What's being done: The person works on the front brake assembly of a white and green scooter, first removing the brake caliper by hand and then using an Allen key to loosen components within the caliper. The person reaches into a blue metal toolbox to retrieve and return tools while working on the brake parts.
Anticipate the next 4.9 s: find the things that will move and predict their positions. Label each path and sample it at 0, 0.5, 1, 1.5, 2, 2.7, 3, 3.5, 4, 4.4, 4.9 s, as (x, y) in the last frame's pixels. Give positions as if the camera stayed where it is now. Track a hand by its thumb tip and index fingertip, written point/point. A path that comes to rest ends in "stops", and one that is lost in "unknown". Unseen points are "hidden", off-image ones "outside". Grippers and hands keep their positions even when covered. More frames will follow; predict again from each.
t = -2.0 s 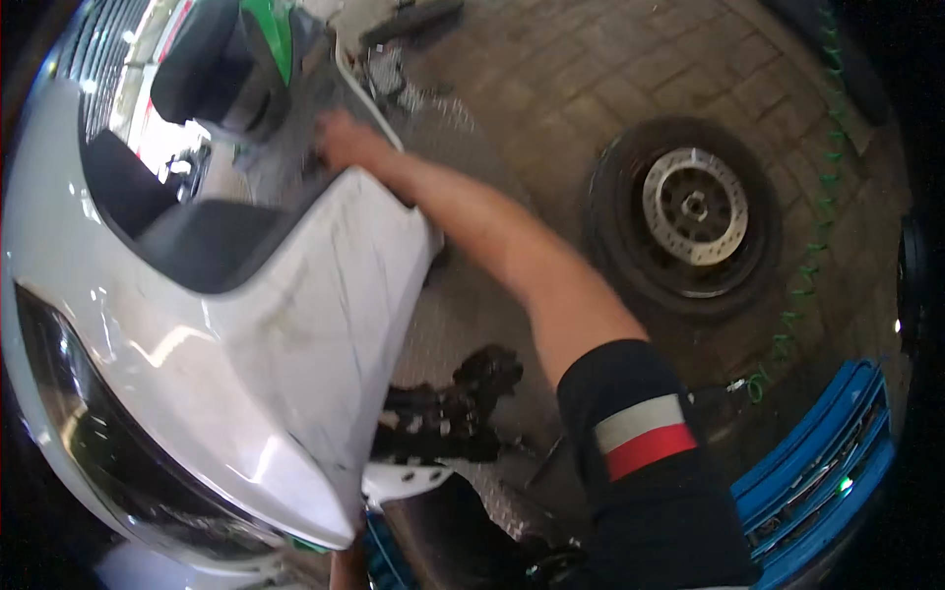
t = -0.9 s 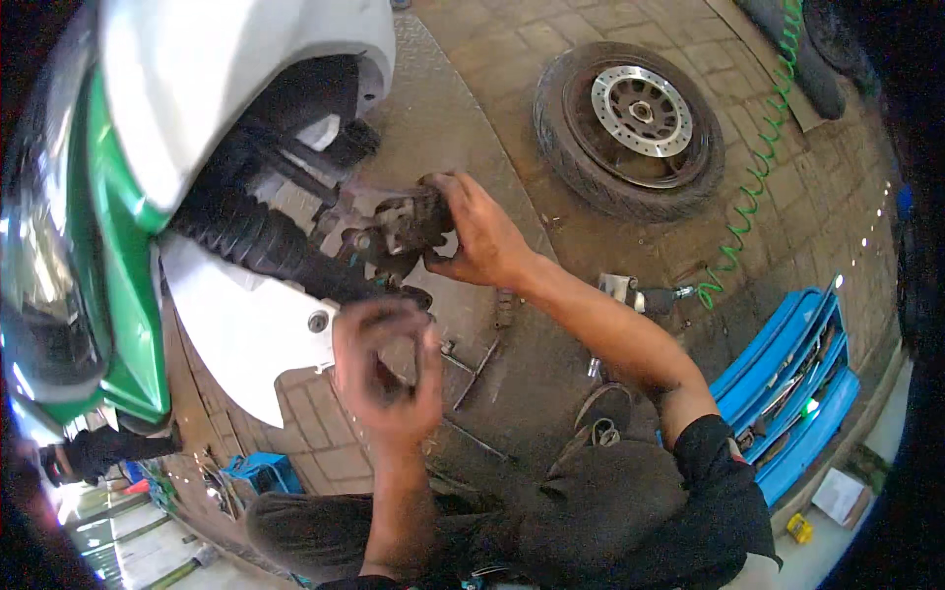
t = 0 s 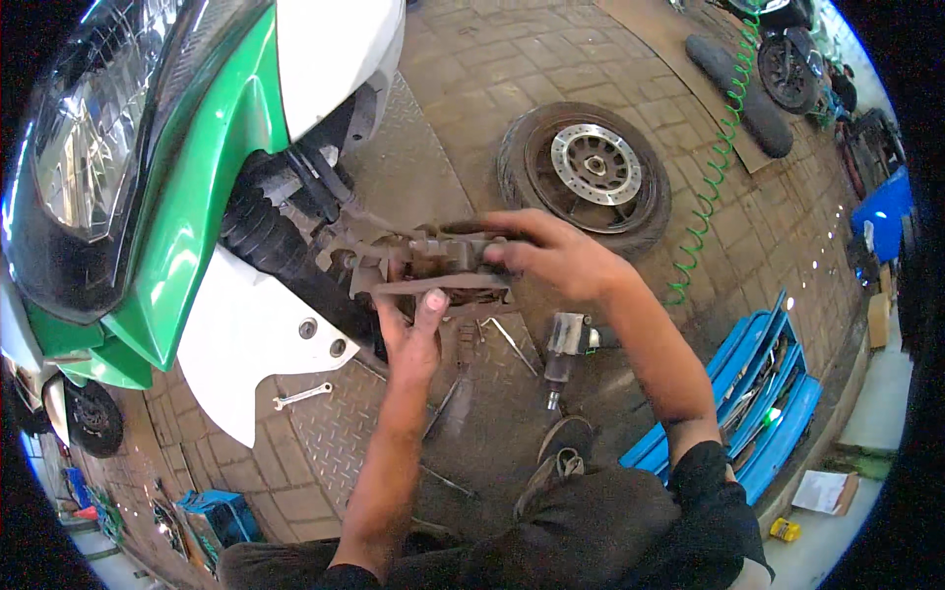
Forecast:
rusty brake caliper: (450, 270) (456, 278) (452, 277) (450, 289) (457, 298) (453, 295) (462, 294) (455, 301) (476, 278) (471, 284) (465, 282)
T-handle socket wrench: (440, 406) (440, 406) (440, 406) (440, 406) (440, 406) (450, 407) (454, 408) (518, 386) (731, 317) (725, 389) (691, 389)
left hand: (432, 291)/(376, 257) (389, 301)/(415, 227) (380, 289)/(428, 239) (395, 295)/(410, 240) (438, 256)/(414, 243) (416, 264)/(403, 243) (429, 262)/(417, 236) (424, 264)/(425, 236) (432, 234)/(421, 226) (439, 230)/(426, 227) (451, 225)/(431, 224)
right hand: (500, 248)/(482, 221) (506, 318)/(507, 235) (469, 306)/(464, 232) (469, 320)/(468, 262) (447, 405)/(436, 390) (419, 413)/(400, 403) (465, 429)/(440, 426) (544, 396)/(540, 373) (710, 375)/(688, 396) (648, 405)/(636, 400) (632, 409)/(620, 404)

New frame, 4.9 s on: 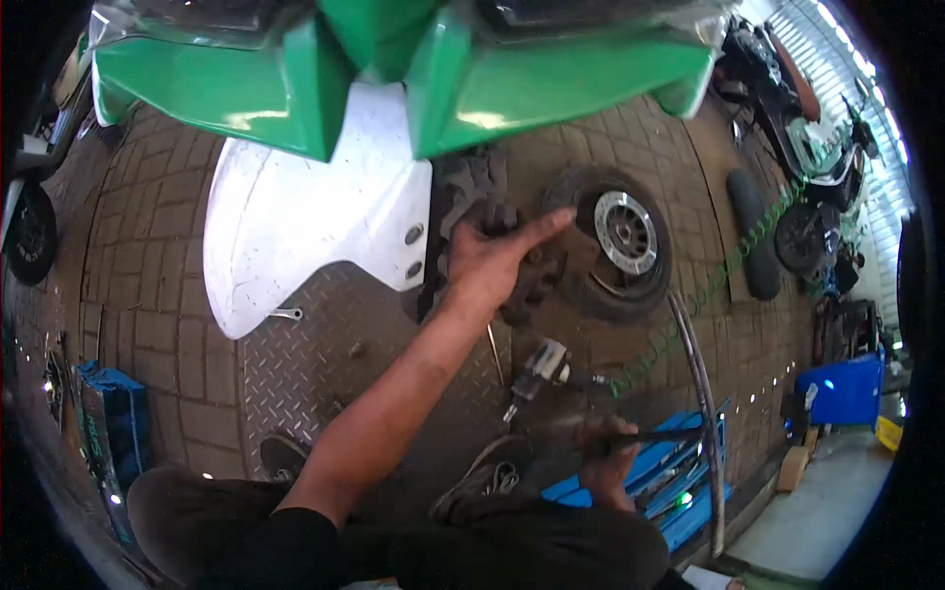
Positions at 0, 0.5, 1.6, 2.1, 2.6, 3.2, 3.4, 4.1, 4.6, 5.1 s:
rusty brake caliper: (534, 271) (540, 265) (548, 267) (547, 265) (531, 263) (530, 267) (534, 272) (553, 256) (555, 240) (550, 240)
T-handle socket wrench: (657, 437) (653, 411) (598, 409) (602, 423) (565, 396) (659, 387) (655, 383) (617, 442) (566, 427) (509, 407)
left hand: (563, 219)/(525, 210) (550, 207)/(528, 207) (535, 208)/(546, 218) (536, 209)/(539, 214) (527, 208)/(534, 217) (522, 212)/(527, 215) (524, 217)/(531, 217) (538, 188)/(551, 198) (530, 179)/(550, 188) (519, 190)/(542, 191)
right hand: (604, 439)/(589, 434) (590, 414)/(573, 403) (558, 427)/(567, 403) (570, 432)/(569, 407) (560, 420)/(558, 401) (634, 370)/(658, 342) (638, 368)/(666, 341) (602, 479)/(606, 457) (568, 521)/(588, 471) (514, 495)/(524, 458)

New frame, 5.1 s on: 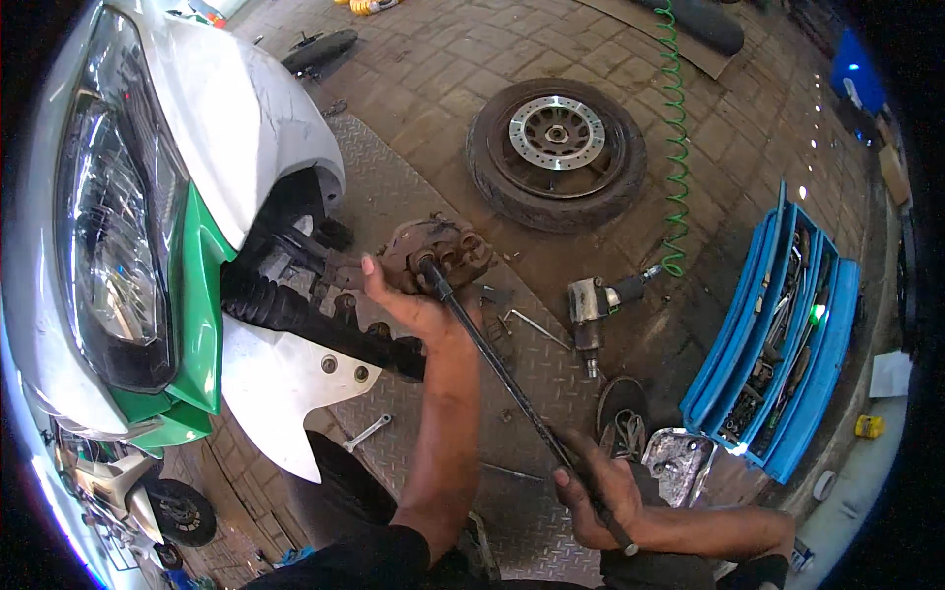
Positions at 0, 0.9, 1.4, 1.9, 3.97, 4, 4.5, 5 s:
rusty brake caliper: (436, 257) (426, 277) (419, 300) (427, 308) stops
T-handle socket wrench: (520, 401) (517, 404) (529, 411) (562, 449) (402, 491) stops
dark grooved brake pad: (495, 294) (495, 294) (495, 294) (495, 294) (474, 341) (477, 339) (468, 341) (465, 344)
left hand: (366, 263)/(400, 227) (350, 286)/(388, 248) (334, 317)/(373, 267) (348, 323)/(394, 265) (357, 341)/(375, 284) (356, 340)/(375, 284) (358, 332)/(389, 271) (385, 335)/(397, 283)
right hand: (563, 475)/(561, 435) (567, 483)/(554, 428) (600, 473)/(588, 442) (592, 442)/(603, 438) (521, 320)/(508, 299) (526, 319)/(512, 299) (520, 324)/(511, 308) (519, 327)/(515, 310)

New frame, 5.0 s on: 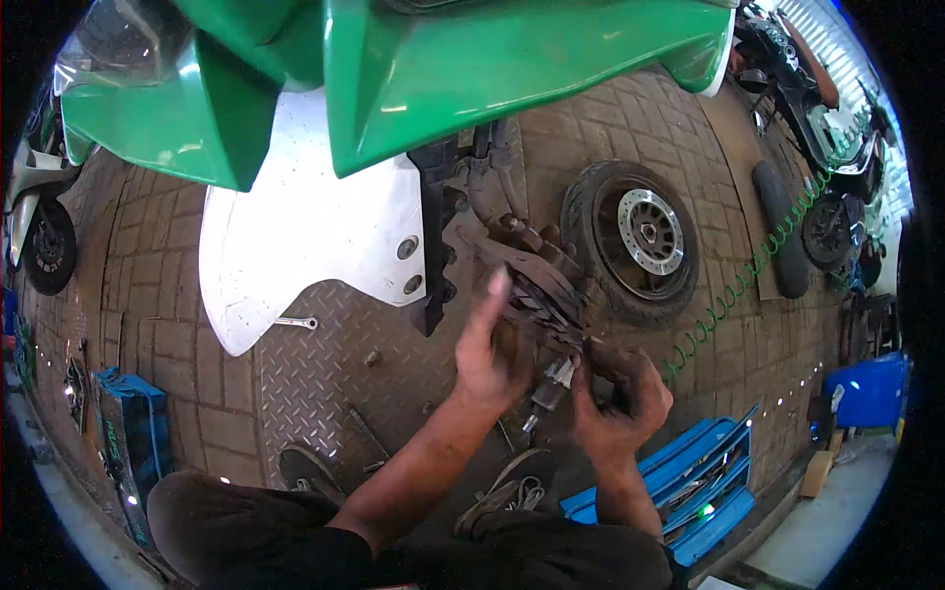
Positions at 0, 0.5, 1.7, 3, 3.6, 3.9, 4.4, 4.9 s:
dark grooved brake pad: (583, 351) (584, 354) (558, 342) (657, 338) (596, 361) (565, 324) (544, 316) (535, 319)
left hand: (488, 272)/(523, 234) (517, 289)/(484, 256) (563, 334)/(498, 257) (472, 308)/(503, 258) (462, 297)/(505, 251) (446, 294)/(506, 248) (450, 293)/(510, 252) (457, 293)/(511, 253)
right hand: (583, 362)/(599, 348) (583, 364)/(598, 353) (560, 362)/(589, 345) (698, 344)/(738, 303) (613, 385)/(642, 350) (578, 356)/(590, 325) (564, 352)/(582, 317) (565, 368)/(576, 347)

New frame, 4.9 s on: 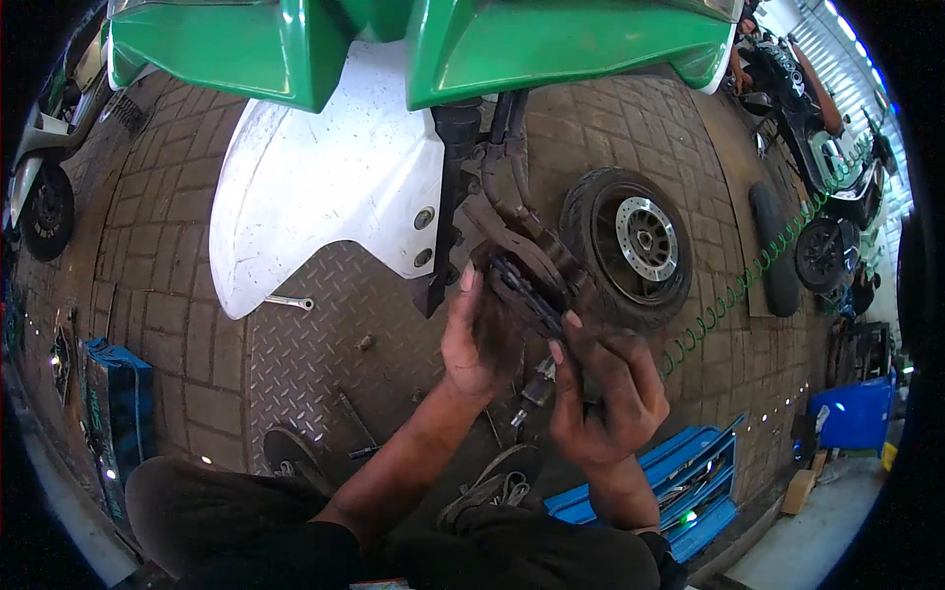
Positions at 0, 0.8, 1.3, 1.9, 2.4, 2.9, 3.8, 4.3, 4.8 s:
dark grooved brake pad: (534, 302) (539, 328) (548, 342) (626, 389) (580, 367) (613, 377) (571, 323) (571, 337) (565, 339)
left hand: (461, 271)/(515, 238) (528, 302)/(505, 246) (516, 306)/(505, 239) (533, 301)/(510, 241) (552, 316)/(519, 249) (551, 324)/(523, 249) (548, 322)/(508, 246) (545, 327)/(512, 249) (532, 328)/(517, 250)
right hand: (565, 347)/(577, 324) (554, 355)/(565, 323) (573, 360)/(591, 347) (612, 396)/(637, 350) (560, 351)/(576, 336) (616, 381)/(614, 341) (585, 352)/(614, 348) (582, 361)/(605, 359) (573, 355)/(590, 341)

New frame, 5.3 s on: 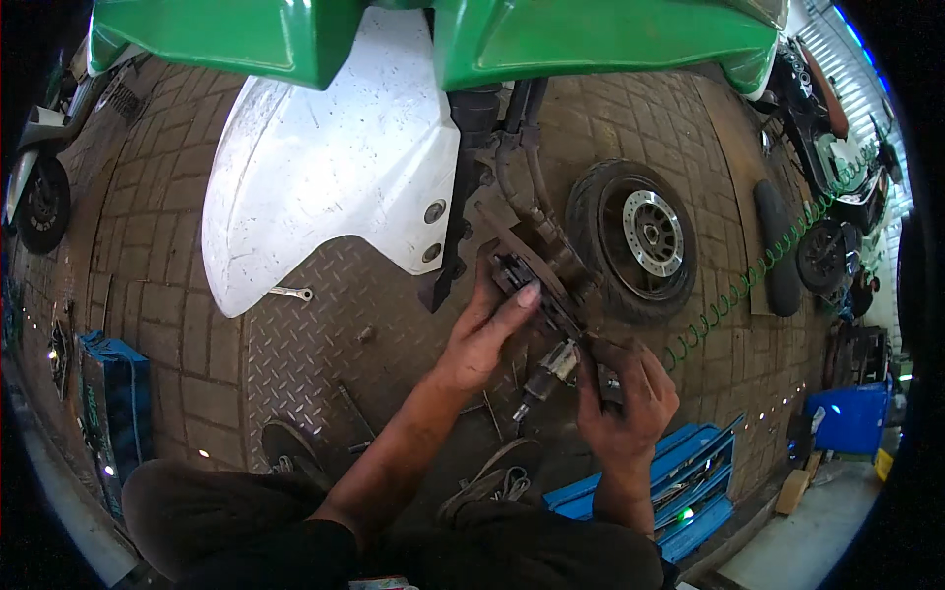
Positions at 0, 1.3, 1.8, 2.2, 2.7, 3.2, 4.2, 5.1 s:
rusty brake caliper: (540, 268) (537, 267) (535, 270) (533, 272) (528, 269) (535, 270) (567, 255) (552, 270)
dark grooved brake pad: (591, 361) (562, 332) (547, 322) (547, 323) (525, 319) (534, 316) hidden hidden
left hand: (528, 287)/(508, 246) (516, 281)/(477, 248) (508, 278)/(474, 250) (515, 279)/(478, 245) (487, 280)/(473, 245) (491, 276)/(473, 253) (558, 301)/(550, 241) (519, 309)/(509, 253)
right hand: (588, 366)/(603, 346) (561, 347)/(589, 343) (570, 357)/(583, 331) (565, 360)/(579, 336) (539, 335)/(566, 272) (554, 331)/(577, 284) (594, 332)/(603, 319) (575, 357)/(607, 322)

